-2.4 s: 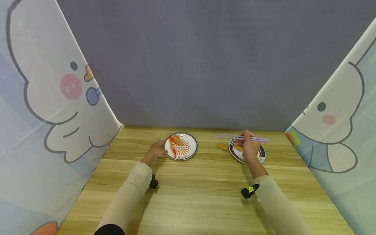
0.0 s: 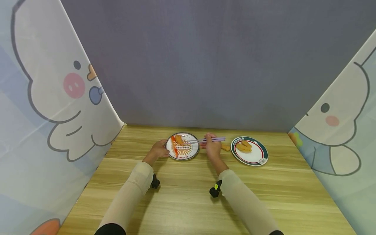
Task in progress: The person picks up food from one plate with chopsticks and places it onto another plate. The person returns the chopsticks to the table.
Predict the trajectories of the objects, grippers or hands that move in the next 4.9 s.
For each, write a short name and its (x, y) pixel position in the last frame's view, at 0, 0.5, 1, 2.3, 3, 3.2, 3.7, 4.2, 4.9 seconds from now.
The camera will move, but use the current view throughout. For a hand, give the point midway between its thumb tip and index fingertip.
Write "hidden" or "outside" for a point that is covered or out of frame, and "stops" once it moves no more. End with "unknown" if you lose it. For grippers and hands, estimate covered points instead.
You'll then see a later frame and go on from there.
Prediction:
pair of purple chopsticks: (205, 140) (201, 141) (198, 141) (205, 141) (214, 141) (216, 141) (225, 140) (234, 140) (248, 143)
golden fried chicken piece: (179, 140) (179, 140) (179, 140) (183, 138) (188, 137) (191, 136) (198, 135) (205, 135) (217, 135)
right hand: (206, 136) (202, 136) (199, 136) (208, 136) (216, 136) (219, 135) (229, 135) (239, 135) (253, 139)

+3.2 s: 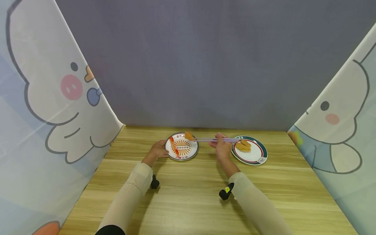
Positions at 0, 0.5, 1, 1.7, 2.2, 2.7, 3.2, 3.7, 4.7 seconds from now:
pair of purple chopsticks: (215, 140) (224, 140) (233, 140) (247, 142) (257, 147) (264, 151) (271, 156) (274, 158) (269, 153)
golden fried chicken piece: (190, 136) (197, 135) (204, 135) (216, 135) (225, 138) (232, 142) (237, 148) (240, 151) (240, 153)
right hand: (218, 135) (228, 135) (238, 135) (252, 138) (263, 143) (272, 147) (277, 152) (280, 154) (275, 150)

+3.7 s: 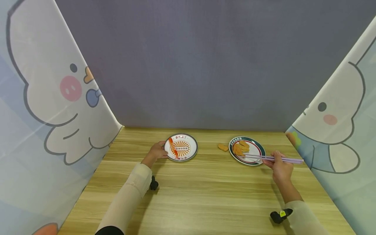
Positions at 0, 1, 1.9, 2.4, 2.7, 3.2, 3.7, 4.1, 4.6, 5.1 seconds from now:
pair of purple chopsticks: (272, 159) (267, 153) (248, 146) (237, 142) (232, 141) (222, 141) (214, 141) (208, 142) (202, 143) (198, 144)
right hand: (278, 154) (273, 150) (254, 141) (242, 138) (236, 137) (226, 136) (217, 137) (211, 137) (204, 139) (198, 140)

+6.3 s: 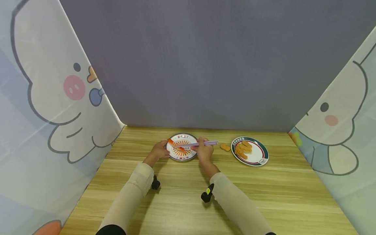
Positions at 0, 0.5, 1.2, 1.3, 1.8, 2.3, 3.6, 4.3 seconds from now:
pair of purple chopsticks: (197, 144) (200, 144) (209, 143) (210, 142) (218, 142) (225, 144) (253, 149) (268, 154)
long red-orange crab leg: (177, 146) (179, 145) (186, 141) (187, 141) (194, 138) (201, 138) (226, 138) (240, 141)
right hand: (199, 140) (202, 140) (213, 139) (214, 139) (222, 138) (231, 140) (261, 146) (276, 151)

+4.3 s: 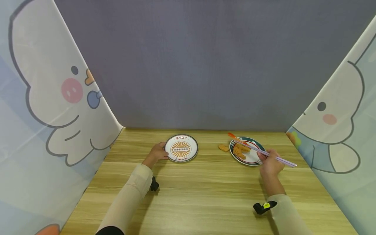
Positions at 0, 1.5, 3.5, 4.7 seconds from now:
pair of purple chopsticks: (266, 154) (281, 163) (233, 155) (217, 172)
long red-orange crab leg: (239, 141) (253, 150) stops
right hand: (274, 151) (291, 162) (228, 155) (216, 180)

